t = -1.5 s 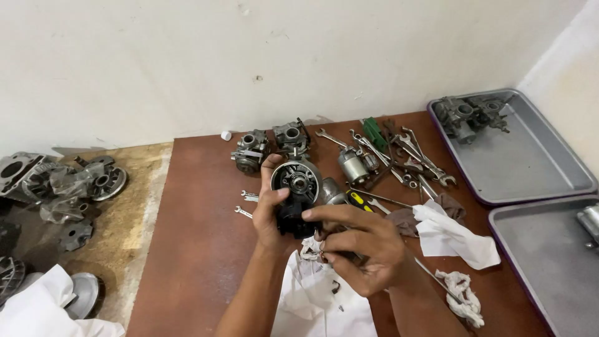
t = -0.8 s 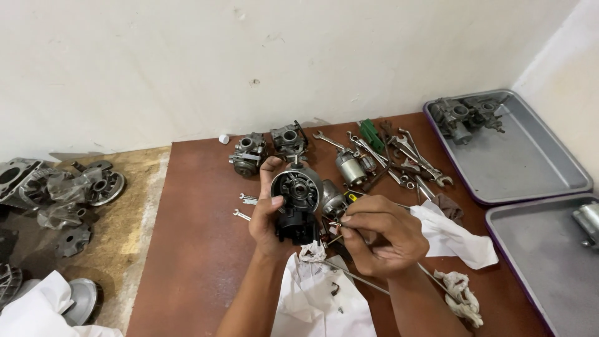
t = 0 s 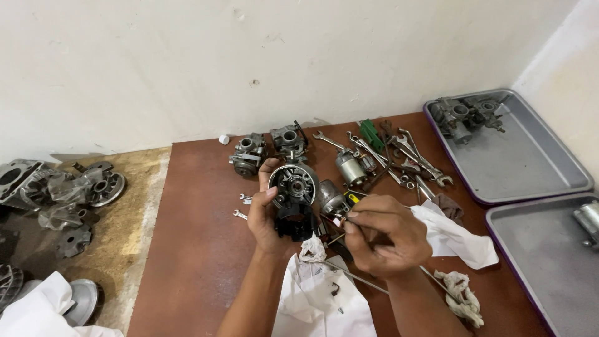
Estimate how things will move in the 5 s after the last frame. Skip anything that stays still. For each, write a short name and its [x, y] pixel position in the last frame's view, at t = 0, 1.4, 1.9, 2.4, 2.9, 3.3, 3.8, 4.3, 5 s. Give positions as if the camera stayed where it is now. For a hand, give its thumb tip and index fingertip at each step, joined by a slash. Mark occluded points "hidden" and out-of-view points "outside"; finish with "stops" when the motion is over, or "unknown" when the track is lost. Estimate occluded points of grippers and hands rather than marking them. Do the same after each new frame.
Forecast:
round metal motor end cap: [292, 186] [288, 187] [283, 184] [285, 184] [305, 193] [318, 194] [306, 194] [294, 187] [257, 178]
black plastic brush holder: [294, 222] [295, 219] [294, 218] [298, 216] [315, 227] [330, 229] [313, 226] [301, 224] [267, 253]
small metal terminal bolt: [341, 219] [306, 213] [350, 197] [349, 189] [333, 193] [336, 193] [335, 194] [306, 216] hidden
left hand: [272, 192]/[277, 158] [270, 192]/[268, 162] [269, 186]/[260, 161] [272, 187]/[261, 160] [279, 189]/[281, 165] [297, 200]/[295, 171] [269, 183]/[285, 167] [256, 177]/[270, 165] [214, 166]/[246, 153]
right hand: [347, 222]/[355, 221] [314, 217]/[308, 218] [357, 197]/[353, 192] [357, 188]/[354, 183] [338, 193]/[342, 190] [341, 190]/[343, 188] [343, 191]/[341, 191] [308, 213]/[307, 212] [269, 245]/[274, 241]

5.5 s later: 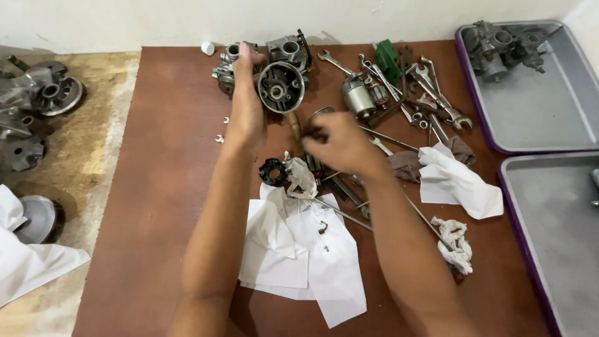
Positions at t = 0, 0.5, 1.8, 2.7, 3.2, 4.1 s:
round metal motor end cap: [280, 88] [315, 97] [315, 93] [315, 97] [318, 99] [324, 98]
small metal terminal bolt: hidden [334, 88] hidden [322, 92] [330, 87] hidden
left hand: [239, 55]/[267, 57] [290, 60]/[301, 68] [312, 62]/[314, 60] [296, 56]/[319, 59] [301, 58]/[319, 56] [307, 61]/[318, 54]
right hand: [309, 147]/[305, 142] [339, 93]/[336, 82] [326, 85]/[329, 87] [328, 88]/[327, 88] [334, 86]/[332, 85] [329, 85]/[333, 86]

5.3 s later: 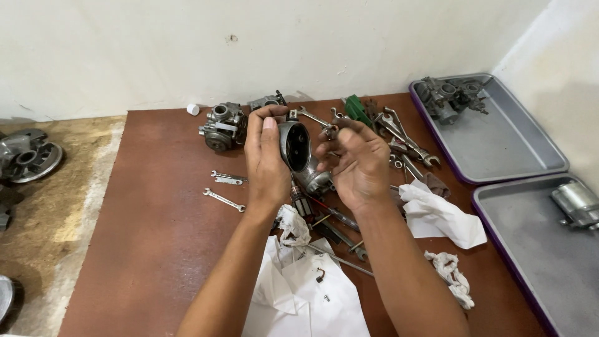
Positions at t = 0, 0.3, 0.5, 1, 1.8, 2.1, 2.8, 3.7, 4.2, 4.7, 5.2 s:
round metal motor end cap: [294, 145] [293, 146] [293, 145] [298, 148] [304, 152] [307, 154] [308, 157] [310, 160] [313, 162] stops
small metal terminal bolt: [330, 133] [327, 138] [323, 140] [316, 141] hidden hidden hidden hidden hidden hidden hidden
left hand: [269, 119]/[287, 109] [268, 119]/[287, 110] [264, 121]/[282, 111] [278, 121]/[294, 112] [285, 123]/[300, 113] [292, 126]/[305, 116] [294, 130]/[302, 116] [299, 133]/[306, 120] [300, 137]/[306, 130] [303, 139]/[309, 133] [304, 141]/[308, 139]
right hand: [343, 134]/[339, 123] [328, 141]/[330, 128] [326, 143]/[327, 133] [319, 144]/[318, 137] [314, 139]/[315, 133] [314, 141]/[315, 135] [314, 145]/[317, 127] [312, 143]/[320, 140] [314, 146]/[323, 144] stops

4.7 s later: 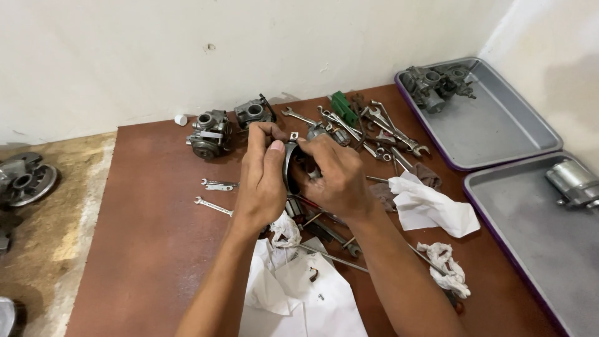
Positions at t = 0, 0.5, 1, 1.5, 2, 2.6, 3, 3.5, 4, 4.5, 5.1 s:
left hand: [277, 144]/[284, 137] [277, 146]/[284, 143] [271, 146]/[278, 139] [270, 147]/[276, 138] [273, 146]/[278, 140] [279, 150]/[284, 144] [263, 143]/[268, 135] [269, 143]/[273, 135] [270, 147]/[274, 140] [267, 146]/[268, 136] [273, 149]/[275, 142]
right hand: [291, 149]/[299, 147] [288, 152]/[299, 149] [287, 154]/[303, 144] [283, 153]/[299, 154] [292, 155]/[303, 142] [295, 149]/[294, 149] [288, 152]/[291, 144] [293, 151]/[288, 138] [290, 154]/[286, 140] [291, 148]/[288, 147] [283, 153]/[289, 152]

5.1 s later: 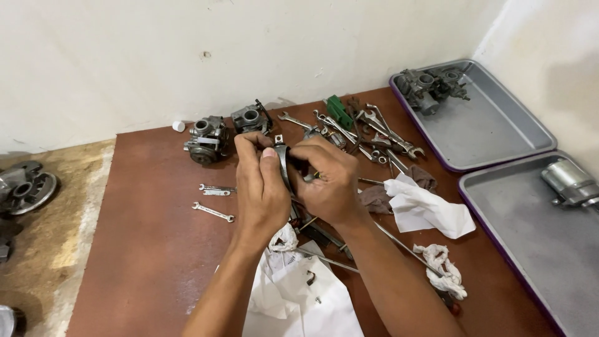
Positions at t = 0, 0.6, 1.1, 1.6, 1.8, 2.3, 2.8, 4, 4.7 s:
round metal motor end cap: [285, 168] [287, 171] [289, 172] [284, 174] [287, 175] [288, 174] [281, 172] [257, 193] [276, 232]
left hand: [269, 153]/[272, 146] [273, 155]/[277, 150] [277, 156]/[280, 150] [274, 158]/[277, 152] [277, 160]/[280, 153] [277, 161]/[279, 152] [270, 155]/[272, 150] [269, 183]/[260, 179] [285, 234]/[269, 227]
right hand: [280, 157]/[285, 156] [289, 153]/[287, 157] [288, 156]/[289, 154] [294, 156]/[290, 157] [294, 157]/[290, 158] [293, 158]/[289, 158] [288, 156]/[287, 156] [314, 144]/[307, 144] [312, 155]/[304, 151]

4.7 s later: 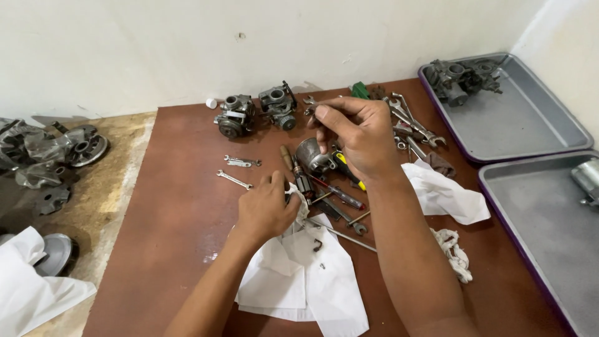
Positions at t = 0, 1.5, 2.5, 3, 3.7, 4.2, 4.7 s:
round metal motor end cap: [285, 192] [267, 223] [267, 223] [271, 223] [269, 214] [255, 204] [249, 201]
small metal terminal bolt: [312, 110] [273, 182] [267, 192] [285, 176] [291, 174] [285, 178] [284, 181]
left hand: [294, 197]/[281, 190] [257, 188]/[269, 178] [271, 200]/[270, 186] [269, 220]/[262, 189] [273, 223]/[271, 206] [240, 179]/[264, 200] [233, 176]/[258, 199]
right hand: [320, 110]/[314, 106] [280, 187]/[279, 177] [271, 195]/[268, 186] [292, 177]/[291, 171] [297, 173]/[294, 170] [293, 179]/[289, 176] [292, 181]/[289, 177]

